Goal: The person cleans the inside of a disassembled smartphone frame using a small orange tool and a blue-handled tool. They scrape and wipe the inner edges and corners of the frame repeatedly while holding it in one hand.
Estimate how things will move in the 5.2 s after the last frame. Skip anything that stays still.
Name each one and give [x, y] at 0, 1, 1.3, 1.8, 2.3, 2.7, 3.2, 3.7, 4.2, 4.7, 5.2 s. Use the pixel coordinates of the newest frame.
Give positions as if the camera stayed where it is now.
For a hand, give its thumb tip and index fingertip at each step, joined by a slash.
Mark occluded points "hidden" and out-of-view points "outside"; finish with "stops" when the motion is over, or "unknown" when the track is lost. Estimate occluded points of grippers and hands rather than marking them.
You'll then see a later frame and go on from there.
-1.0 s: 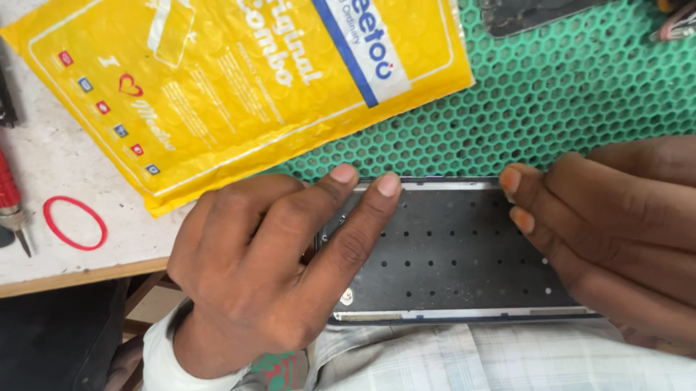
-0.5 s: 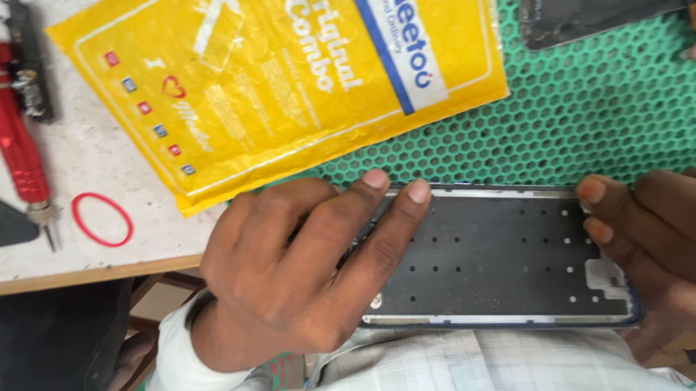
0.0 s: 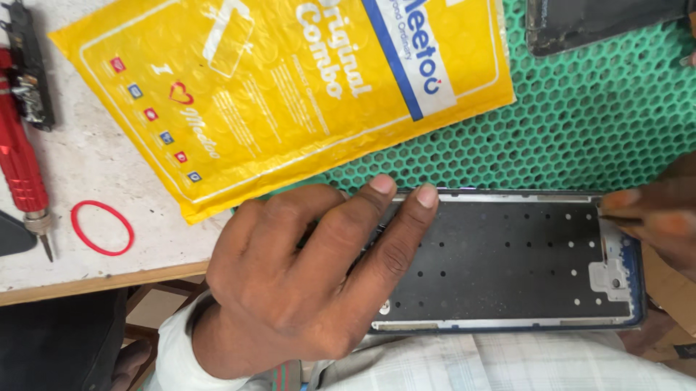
blue-edged smartphone frame: [500, 261] [497, 264] [493, 264] [481, 264] [486, 268] [477, 272] [479, 284] [483, 284] [483, 271] [492, 265] [500, 260]
small metal scraper blade: [620, 220] [495, 203] [446, 196] [425, 191] [443, 193] [428, 192] hidden hidden hidden hidden hidden
left hand: [398, 210]/[428, 179] [375, 231]/[404, 207] [379, 230]/[399, 219] [372, 232]/[390, 220] [381, 233]/[396, 221] [375, 239]/[396, 234] [361, 233]/[387, 242] [372, 229]/[390, 236] [377, 238]/[389, 230] [383, 226]/[388, 232] [375, 231]/[403, 194]
right hand: [611, 232]/[611, 219] [504, 234]/[503, 211] [476, 232]/[469, 204] [490, 215]/[480, 195] [456, 215]/[443, 195] [453, 208]/[444, 187] [414, 246]/[384, 219] [423, 227]/[406, 208] [469, 201]/[465, 187] [505, 226]/[499, 201] [530, 223]/[520, 198]

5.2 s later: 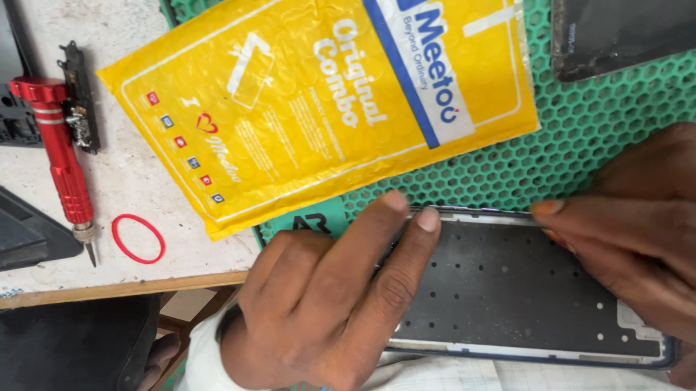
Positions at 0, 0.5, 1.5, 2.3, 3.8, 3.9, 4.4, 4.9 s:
blue-edged smartphone frame: [522, 286] [549, 377] outside outside outside outside [539, 276] [460, 227]
small metal scraper blade: hidden hidden [589, 289] [656, 302] hidden hidden hidden outside
left hand: [391, 247]/[420, 212] [435, 323]/[455, 311] outside outside/[591, 338] outside/[596, 384] outside/[583, 335] [558, 338]/[527, 217] [496, 295]/[409, 151]
right hand: [562, 241]/[551, 214] [656, 257]/[648, 234] [633, 297]/[593, 255] [677, 326]/outside [675, 239]/[656, 230] [667, 211]/[627, 208] [658, 85]/[640, 57] unknown

